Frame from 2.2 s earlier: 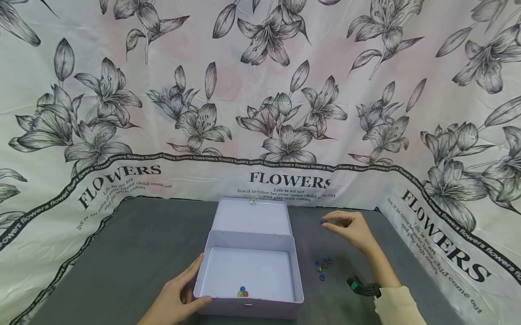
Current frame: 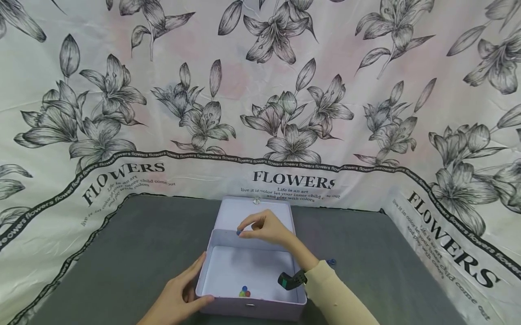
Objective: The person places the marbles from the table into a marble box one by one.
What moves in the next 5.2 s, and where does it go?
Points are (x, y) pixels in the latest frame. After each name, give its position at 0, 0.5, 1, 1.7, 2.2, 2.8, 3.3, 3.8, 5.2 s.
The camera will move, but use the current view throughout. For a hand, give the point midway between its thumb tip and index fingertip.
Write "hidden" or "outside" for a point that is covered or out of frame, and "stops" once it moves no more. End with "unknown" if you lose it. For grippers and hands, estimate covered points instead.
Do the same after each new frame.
blue marble: (239, 233) (229, 263) (234, 268) (250, 291) stops
blue marble: (333, 262) (333, 262) (333, 262) (333, 262) (333, 262) (333, 262) (333, 261) (334, 257) (323, 209)
right hand: (244, 232) (234, 262) (236, 263) (278, 218) (334, 234) (341, 261) (335, 260) (337, 256) (326, 209)

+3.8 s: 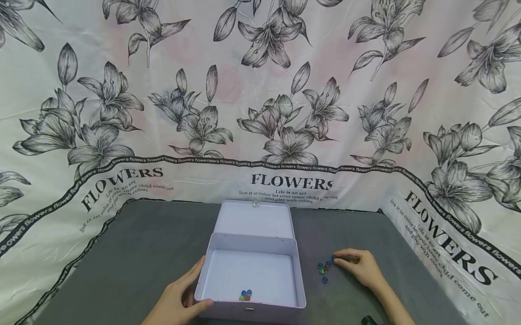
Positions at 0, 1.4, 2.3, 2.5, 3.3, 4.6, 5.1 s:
blue marble: (333, 258) (320, 211) (266, 204) (256, 207) (235, 232) (237, 296) (237, 296)
right hand: (336, 257) (324, 211) (273, 204) (262, 207) (241, 231) (234, 264) (277, 234)

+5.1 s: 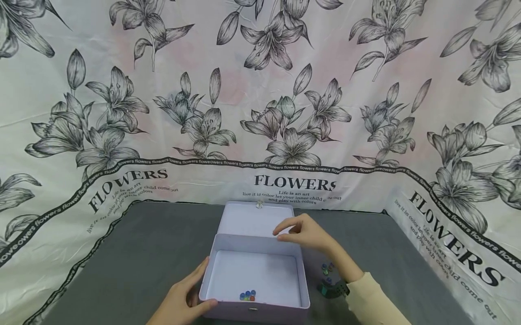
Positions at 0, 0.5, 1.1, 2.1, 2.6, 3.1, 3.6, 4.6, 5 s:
blue marble: (331, 265) (331, 265) (331, 265) (330, 259) (332, 232) (330, 218) (300, 212) (248, 219) (241, 230)
right hand: (280, 235) (324, 241) (334, 256) (334, 257) (336, 232) (333, 219) (304, 213) (253, 219) (247, 229)

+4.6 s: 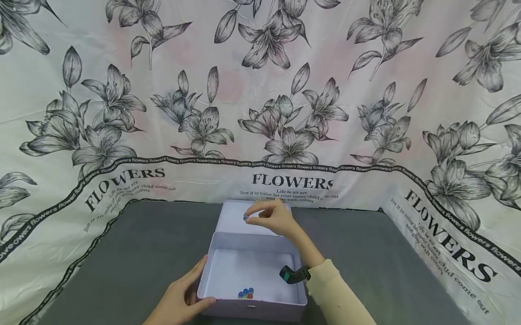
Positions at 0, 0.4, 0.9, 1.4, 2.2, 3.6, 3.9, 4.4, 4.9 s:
blue marble: (246, 218) (239, 228) (233, 239) (225, 263) (229, 276) (244, 287) stops
right hand: (251, 218) (245, 227) (238, 239) (229, 262) (233, 270) (317, 233) (324, 251) (327, 261) (329, 263)

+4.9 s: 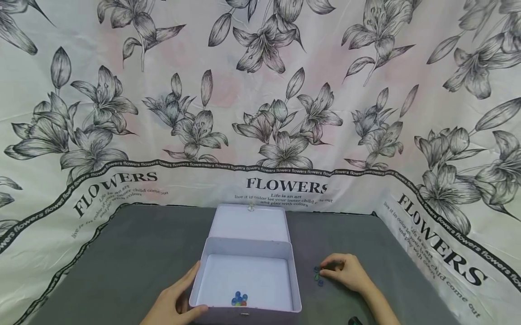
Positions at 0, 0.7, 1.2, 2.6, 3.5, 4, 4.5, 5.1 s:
red marble: (321, 270) (320, 263) (325, 239) (270, 209) (228, 234) (221, 262) (220, 285) (241, 308)
right hand: (323, 268) (324, 262) (328, 237) (275, 207) (236, 232) (228, 258) (228, 279) (230, 259)

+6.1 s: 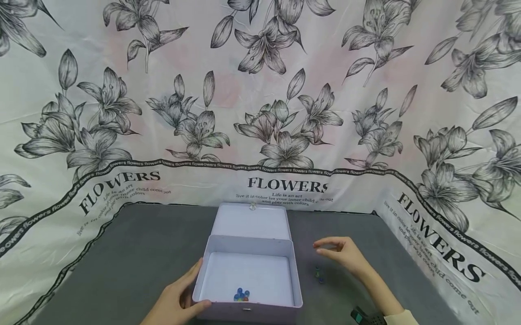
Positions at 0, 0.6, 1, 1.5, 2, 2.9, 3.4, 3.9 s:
blue marble: (321, 281) (321, 281) (321, 280) (321, 280) (320, 273) (319, 224) (304, 218) (276, 208)
right hand: (319, 248) (321, 275) (325, 277) (325, 279) (324, 272) (324, 225) (308, 218) (281, 209)

